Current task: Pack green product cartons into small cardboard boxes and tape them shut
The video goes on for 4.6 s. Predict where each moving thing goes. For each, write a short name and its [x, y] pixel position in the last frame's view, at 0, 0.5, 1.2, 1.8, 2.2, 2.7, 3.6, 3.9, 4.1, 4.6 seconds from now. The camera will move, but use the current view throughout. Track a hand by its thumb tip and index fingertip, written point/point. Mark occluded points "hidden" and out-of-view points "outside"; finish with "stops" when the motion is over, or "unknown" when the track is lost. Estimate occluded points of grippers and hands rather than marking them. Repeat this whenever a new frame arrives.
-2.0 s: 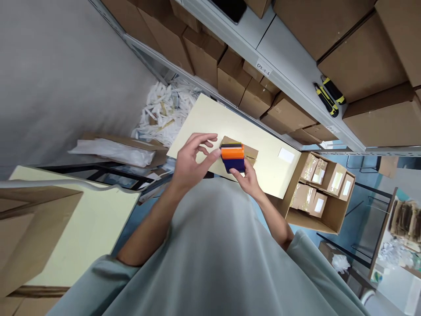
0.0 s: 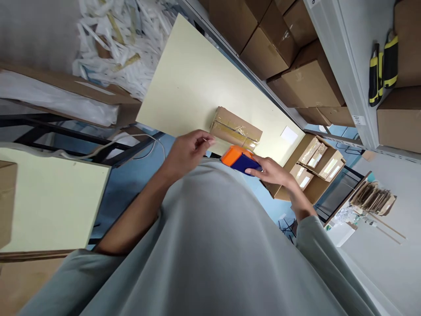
orange and blue tape dispenser: [241, 160] [246, 140] [239, 136] [238, 136] [238, 135] [278, 157] [270, 154] [266, 151] [261, 150] [265, 147]
left hand: [215, 140]/[213, 143] [216, 117]/[209, 121] [216, 115]/[209, 120] [220, 123]/[214, 122] [216, 120]/[212, 120] stops
right hand: [243, 172]/[249, 169] [244, 147]/[251, 149] [235, 139]/[244, 144] [235, 141]/[241, 143] [236, 143]/[241, 144] [282, 168]/[283, 170] [273, 163]/[274, 161] [269, 159]/[270, 159] [264, 157]/[267, 159] [265, 152]/[266, 152]

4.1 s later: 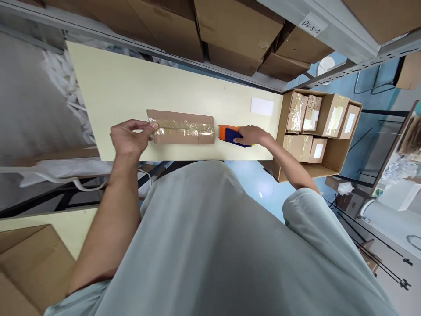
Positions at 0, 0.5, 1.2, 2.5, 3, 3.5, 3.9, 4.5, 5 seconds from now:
orange and blue tape dispenser: [234, 135] [240, 130] outside hidden outside outside outside outside outside
small labeled cardboard box: [181, 127] [174, 131] [156, 139] [185, 127] [185, 128] [169, 96] [160, 111] [154, 107] [154, 107]
right hand: [235, 141]/[241, 143] [235, 136]/[241, 135] outside [203, 125]/[218, 117] [219, 128]/[224, 124] [212, 125]/[211, 122] [198, 137]/[197, 129] outside outside

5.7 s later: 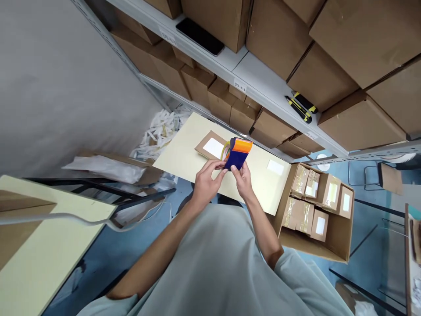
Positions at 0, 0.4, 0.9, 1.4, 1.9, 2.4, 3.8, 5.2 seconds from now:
orange and blue tape dispenser: [237, 154] [233, 163] [237, 168] [238, 175] [250, 188] [252, 175] [232, 183] [227, 172]
left hand: [226, 169]/[226, 165] [216, 174]/[216, 164] [222, 165]/[224, 162] [221, 176]/[222, 178] [210, 184]/[210, 185] [218, 167]/[217, 167] [218, 159]/[212, 153] unknown
right hand: [232, 165]/[230, 157] [225, 173]/[224, 167] [230, 183]/[233, 175] [231, 189]/[235, 182] [242, 196]/[250, 195] [243, 182]/[250, 179] [227, 190]/[231, 187] [233, 178]/[229, 175]

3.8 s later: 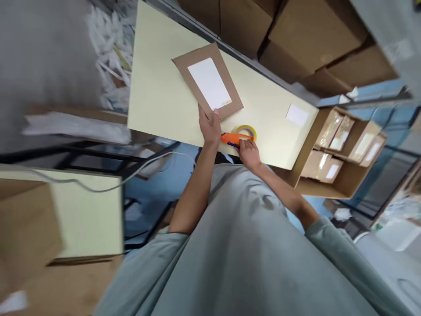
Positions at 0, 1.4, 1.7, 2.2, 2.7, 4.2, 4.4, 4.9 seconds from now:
orange and blue tape dispenser: [239, 137] [233, 124] [226, 130] [241, 146] [258, 121] [252, 104] [257, 85] outside
small labeled cardboard box: [208, 83] hidden [208, 97] [213, 101] [211, 101] [209, 100] [209, 96] [216, 109]
right hand: [236, 147]/[240, 143] [241, 133]/[235, 129] [227, 137]/[221, 135] [248, 154]/[242, 147] [265, 128]/[260, 127] [249, 109]/[247, 107] [256, 98]/[257, 94] outside

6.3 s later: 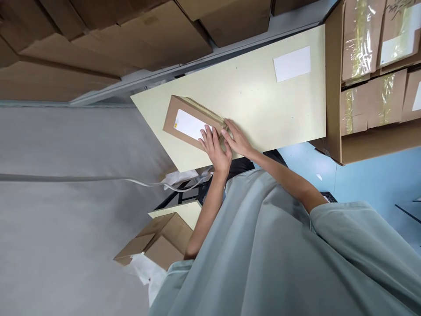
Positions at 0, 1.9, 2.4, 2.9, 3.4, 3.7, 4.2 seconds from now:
small labeled cardboard box: [195, 125] [209, 133] [204, 130] [229, 118] [222, 115] stops
white shipping label: [292, 64] [292, 64] [292, 64] [292, 64] [292, 64] [292, 64] [296, 53]
left hand: [224, 141]/[212, 126] [207, 131]/[205, 129] [199, 138]/[201, 126] [215, 137]/[214, 126] [267, 91]/[262, 76] [278, 84]/[269, 70] [276, 81]/[272, 73]
right hand: [218, 128]/[219, 119] [232, 119]/[245, 112] [241, 129]/[244, 123] [262, 127]/[257, 120] [303, 67]/[305, 66] [299, 66]/[298, 69] [306, 61]/[298, 67]

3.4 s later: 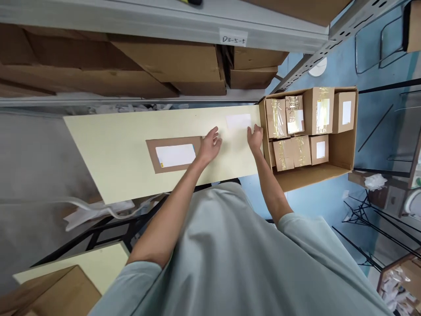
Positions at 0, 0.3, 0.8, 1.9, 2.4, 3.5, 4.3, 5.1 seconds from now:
white shipping label: [239, 123] [239, 123] [239, 119] [220, 124] [217, 127] [35, 204] outside [5, 220]
left hand: [219, 139]/[217, 127] [230, 133]/[226, 121] [230, 131]/[227, 124] [209, 120]/[208, 123] [206, 121]/[205, 126] [124, 205]/[143, 191] [49, 218]/[73, 209] outside
right hand: [249, 126]/[252, 124] [247, 123]/[247, 125] [250, 122]/[247, 123] [230, 124]/[226, 117] [228, 124]/[226, 115] [129, 172]/[156, 165] [40, 217]/[83, 200] [112, 195]/[137, 193]

